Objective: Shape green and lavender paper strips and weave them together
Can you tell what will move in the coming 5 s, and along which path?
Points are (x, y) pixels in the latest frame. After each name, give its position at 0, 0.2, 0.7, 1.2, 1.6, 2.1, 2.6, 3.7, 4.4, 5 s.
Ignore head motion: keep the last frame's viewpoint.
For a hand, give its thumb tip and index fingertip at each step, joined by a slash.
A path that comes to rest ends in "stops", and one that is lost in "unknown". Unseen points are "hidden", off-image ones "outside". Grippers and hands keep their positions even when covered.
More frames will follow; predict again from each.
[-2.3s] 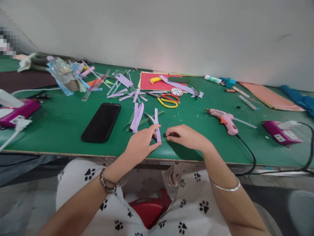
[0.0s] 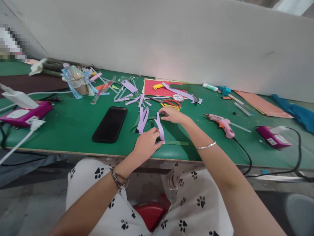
folded lavender paper strip: (160, 128) (160, 128) (160, 128) (161, 128) (161, 129) (161, 130) (161, 130) (177, 130) (174, 128) (170, 130)
green paper strip: (152, 118) (151, 117) (162, 104) (181, 118) (193, 109) (174, 119) (168, 132) (168, 132) (166, 134) (164, 134)
left hand: (161, 141)/(160, 141) (160, 141)/(159, 142) (160, 142)/(159, 142) (160, 142)/(159, 142) (160, 142)/(160, 141) (160, 142)/(159, 140) (160, 142)/(161, 142) (161, 142)/(159, 143) (159, 134)/(161, 138) (158, 126)/(161, 137)
right hand: (161, 119)/(158, 116) (161, 119)/(159, 118) (175, 101)/(172, 101) (189, 112)/(190, 114) (185, 115)/(193, 116) (169, 129)/(172, 127) (165, 134)/(163, 126) (177, 131)/(179, 132) (177, 124)/(176, 125) (173, 125)/(175, 127)

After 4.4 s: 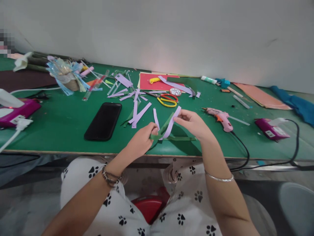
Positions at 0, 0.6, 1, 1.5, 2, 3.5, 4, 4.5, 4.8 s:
folded lavender paper strip: (171, 124) (167, 125) (170, 127) (169, 128) (164, 126) (158, 128) stops
green paper strip: (162, 130) (160, 130) (152, 131) (151, 137) (152, 138) (151, 141) (149, 134) (150, 135) (152, 138)
left hand: (156, 130)/(157, 135) (153, 122)/(158, 133) (157, 133)/(158, 132) (157, 135)/(159, 135) (149, 132)/(152, 134) (149, 137)/(156, 141) (151, 132)/(154, 136) (151, 136)/(156, 139) (151, 135)/(156, 139)
right hand: (173, 119)/(173, 120) (169, 121)/(172, 122) (170, 123)/(171, 123) (169, 125)/(169, 125) (165, 120)/(166, 119) (159, 133)/(154, 121) (159, 131)/(154, 123) (159, 134)/(154, 125) (159, 134)/(155, 125)

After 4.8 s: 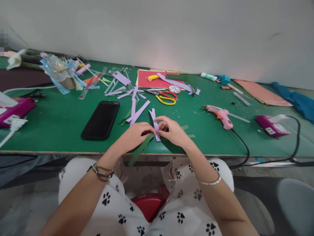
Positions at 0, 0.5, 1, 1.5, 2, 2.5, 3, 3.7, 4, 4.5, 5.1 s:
green paper strip: (151, 136) (151, 136) (154, 137) stops
green paper strip: (128, 115) (128, 115) (128, 115) (128, 115) (129, 115) (127, 108) (135, 89) (171, 110) (172, 109) (167, 108) (161, 109)
right hand: (158, 132)/(154, 124) (158, 132)/(153, 124) (157, 132)/(155, 118) (157, 130)/(156, 125) (133, 114)/(129, 114) (128, 108)/(126, 109) (138, 77)/(142, 80) (181, 111)/(179, 108) (181, 109)/(179, 106) (176, 111)/(173, 108) (165, 109)/(162, 109)

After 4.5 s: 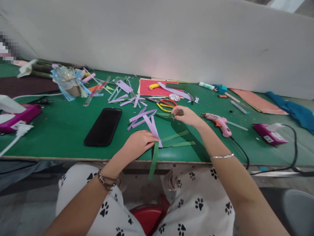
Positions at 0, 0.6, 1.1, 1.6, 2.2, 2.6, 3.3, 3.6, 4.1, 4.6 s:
folded lavender paper strip: (154, 130) (154, 131) (153, 131) (154, 130) (154, 130) (154, 131) (154, 132) (156, 133) (159, 134) (159, 135)
green paper strip: (157, 143) (157, 143) (157, 143) (157, 143) (157, 143) (156, 144) (152, 146) (151, 146) (156, 146) (155, 147)
green paper strip: (168, 115) (161, 116) (163, 114) (162, 113) (163, 120) (165, 127) (167, 130) stops
left hand: (154, 142)/(158, 142) (154, 142)/(158, 143) (154, 143)/(158, 143) (154, 143)/(158, 143) (155, 142)/(158, 143) (154, 142)/(158, 143) (148, 142)/(158, 144) (148, 142)/(158, 144) (154, 143)/(158, 143) (159, 149)/(162, 145)
right hand: (176, 118)/(173, 115) (166, 116)/(162, 117) (166, 114)/(162, 112) (166, 115)/(161, 112) (167, 118)/(161, 119) (170, 125)/(164, 127) (168, 135)/(167, 127) (168, 132)/(163, 130) (174, 127)/(169, 129) (171, 131)/(165, 129)

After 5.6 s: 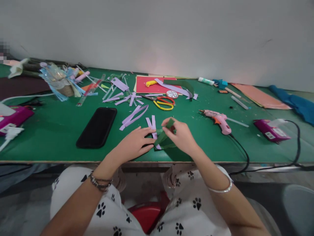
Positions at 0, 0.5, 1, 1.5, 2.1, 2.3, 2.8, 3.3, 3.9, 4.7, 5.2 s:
green paper strip: (170, 146) (167, 147) (163, 148) (164, 149) (162, 149) (162, 148) (165, 149) (163, 145) (161, 142) hidden hidden
green paper strip: (162, 135) (157, 143) (161, 143) (160, 144) (158, 143) (159, 142) (160, 142) (157, 140) (158, 136) (159, 133) (160, 133)
green paper strip: (167, 130) (167, 130) (167, 130) (167, 130) (167, 130) (167, 130) (167, 130) (165, 128) (163, 122) stops
left hand: (152, 145)/(154, 146) (159, 149)/(158, 130) (159, 144)/(159, 131) (160, 147)/(161, 133) (159, 150)/(160, 134) (159, 149)/(161, 134) (157, 149)/(159, 135) (157, 143)/(159, 134) (158, 142)/(156, 133) (154, 156)/(157, 139) (151, 166)/(158, 143)
right hand: (165, 129)/(162, 128) (162, 144)/(156, 141) (163, 139)/(165, 143) (165, 141)/(168, 145) (164, 140)/(167, 144) (164, 141)/(168, 145) (160, 152)/(157, 144) (163, 139)/(161, 141) (165, 141)/(163, 140) (162, 134)/(161, 131) (164, 140)/(164, 138)

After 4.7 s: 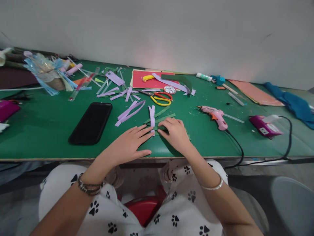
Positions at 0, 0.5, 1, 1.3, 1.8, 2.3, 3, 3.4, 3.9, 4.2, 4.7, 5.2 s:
left hand: (151, 152)/(154, 135) (148, 162)/(155, 139) (147, 159)/(154, 137) (146, 158)/(155, 138) (144, 158)/(155, 139) (145, 159)/(155, 137) (147, 159)/(154, 138) (148, 159)/(156, 141) (148, 159)/(155, 138) (149, 158)/(155, 140) (151, 159)/(156, 138) (154, 161)/(156, 137)
right hand: (159, 130)/(158, 127) (161, 136)/(161, 134) (158, 133)/(161, 136) (159, 132)/(161, 138) (157, 133)/(160, 138) (157, 133)/(163, 138) (158, 133)/(161, 139) (160, 133)/(166, 141) (159, 133)/(164, 140) (158, 133)/(165, 140) (160, 135)/(165, 141) (161, 130)/(161, 126)

